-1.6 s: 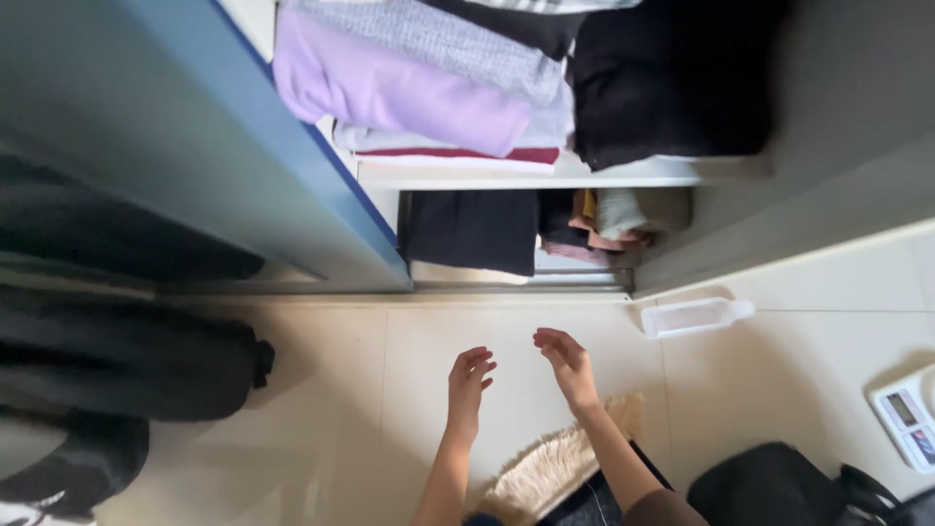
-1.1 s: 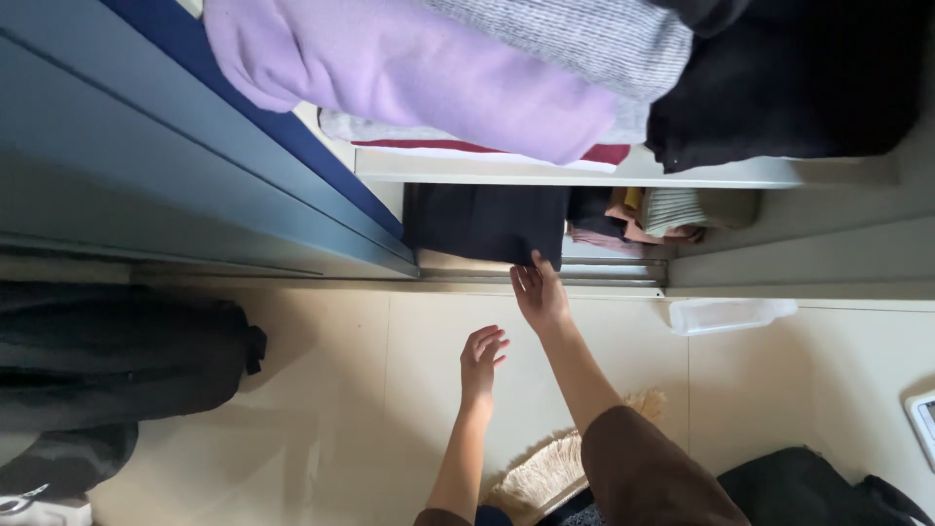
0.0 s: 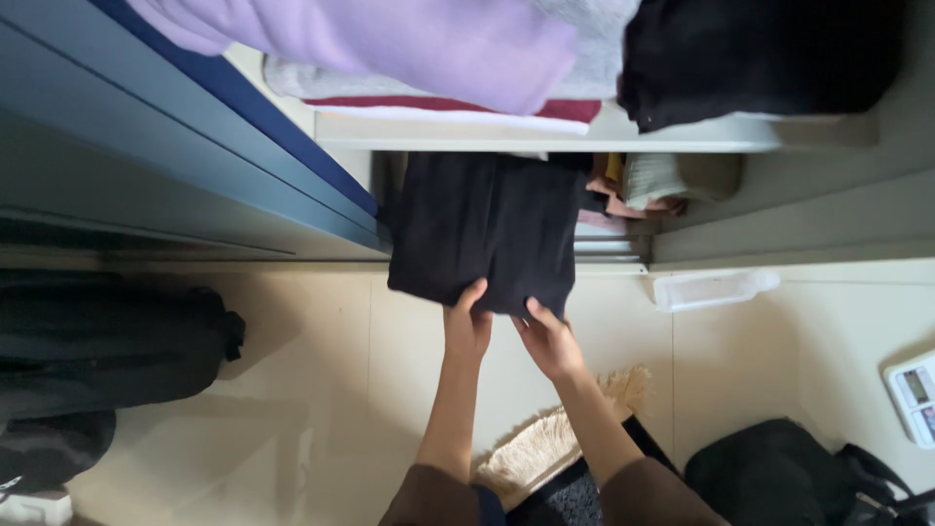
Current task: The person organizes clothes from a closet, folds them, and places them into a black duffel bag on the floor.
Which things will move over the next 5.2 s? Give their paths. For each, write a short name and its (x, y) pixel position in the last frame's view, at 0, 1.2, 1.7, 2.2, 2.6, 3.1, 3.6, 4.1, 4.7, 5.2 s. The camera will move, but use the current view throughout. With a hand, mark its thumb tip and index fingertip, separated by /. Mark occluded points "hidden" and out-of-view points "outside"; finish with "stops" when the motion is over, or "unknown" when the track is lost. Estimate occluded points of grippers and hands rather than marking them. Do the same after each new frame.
folded black garment: (486, 231) (593, 427) (632, 469) (647, 506) (642, 500) (647, 499) outside outside outside outside
left hand: (483, 283)/(460, 262) (523, 429)/(537, 413) (550, 442)/(564, 427) (561, 475)/(575, 429) (541, 457)/(558, 417) (539, 439)/(554, 405) (551, 460)/(560, 421) (560, 470)/(578, 438) outside outside
right hand: (533, 301)/(531, 275) (665, 416)/(619, 385) (689, 488)/(640, 445) outside/(681, 509) (723, 473)/(664, 428) (723, 486)/(678, 442) outside/(669, 494) outside outside outside

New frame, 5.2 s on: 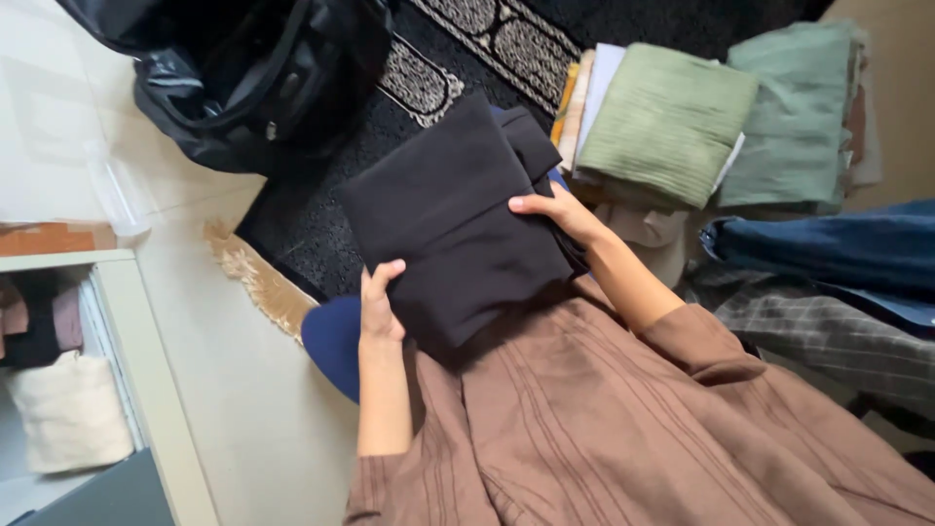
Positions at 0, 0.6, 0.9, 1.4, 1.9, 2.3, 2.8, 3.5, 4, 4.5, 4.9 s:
folded black garment: (459, 225) (494, 124) (518, 25) outside outside outside outside outside outside stops
left hand: (398, 263)/(389, 228) (436, 142)/(428, 117) (459, 22)/(451, 11) outside outside outside outside outside (448, 129)/(429, 123) (405, 272)/(388, 269) (387, 297)/(370, 292)
right hand: (516, 199)/(505, 176) (562, 96)/(546, 89) outside outside outside outside outside outside (557, 11)/(548, 13) (457, 115)/(445, 115) (475, 146)/(466, 143)

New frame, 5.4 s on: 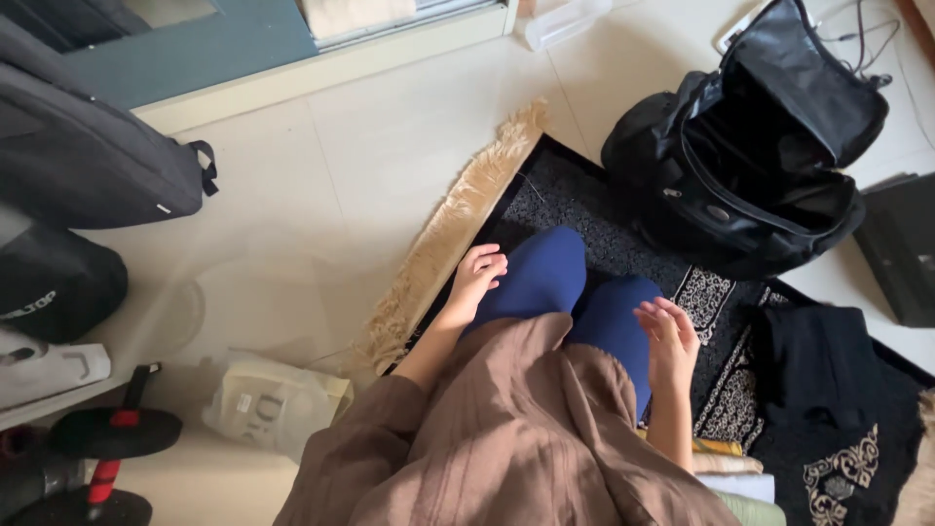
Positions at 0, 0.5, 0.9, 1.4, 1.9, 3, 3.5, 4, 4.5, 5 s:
cream knit sweater: (358, 15) (358, 15) (358, 15) (358, 15) (358, 15) outside outside outside (530, 33) (580, 70)
left hand: (503, 260)/(498, 248) (486, 255)/(480, 243) (497, 253)/(490, 240) (494, 207)/(487, 199) (492, 124)/(483, 122) (416, 6)/(420, 28) outside outside (500, 105)/(495, 100) (534, 141)/(533, 134)
right hand: (663, 310)/(658, 299) (652, 261)/(645, 252) (635, 256)/(626, 248) (627, 213)/(619, 206) (566, 113)/(559, 109) (459, 15)/outside (457, 6)/outside outside/(482, 2) (590, 64)/(562, 83) (621, 116)/(604, 128)

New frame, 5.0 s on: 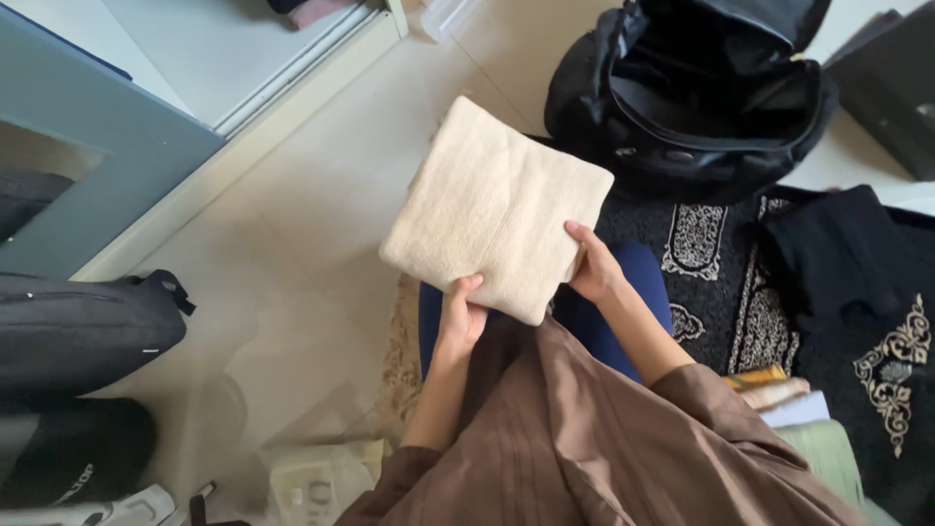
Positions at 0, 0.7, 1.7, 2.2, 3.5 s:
cream knit sweater: (497, 209) (529, 208) (574, 215) (537, 197) (665, 281)
left hand: (474, 279)/(474, 255) (464, 217)/(514, 195) (510, 213)/(524, 200) (528, 219)/(544, 212) (653, 252)/(662, 273)
right hand: (570, 223)/(557, 222) (573, 290)/(591, 262) (708, 234)/(714, 208) (572, 313)/(577, 245) (748, 354)/(747, 330)

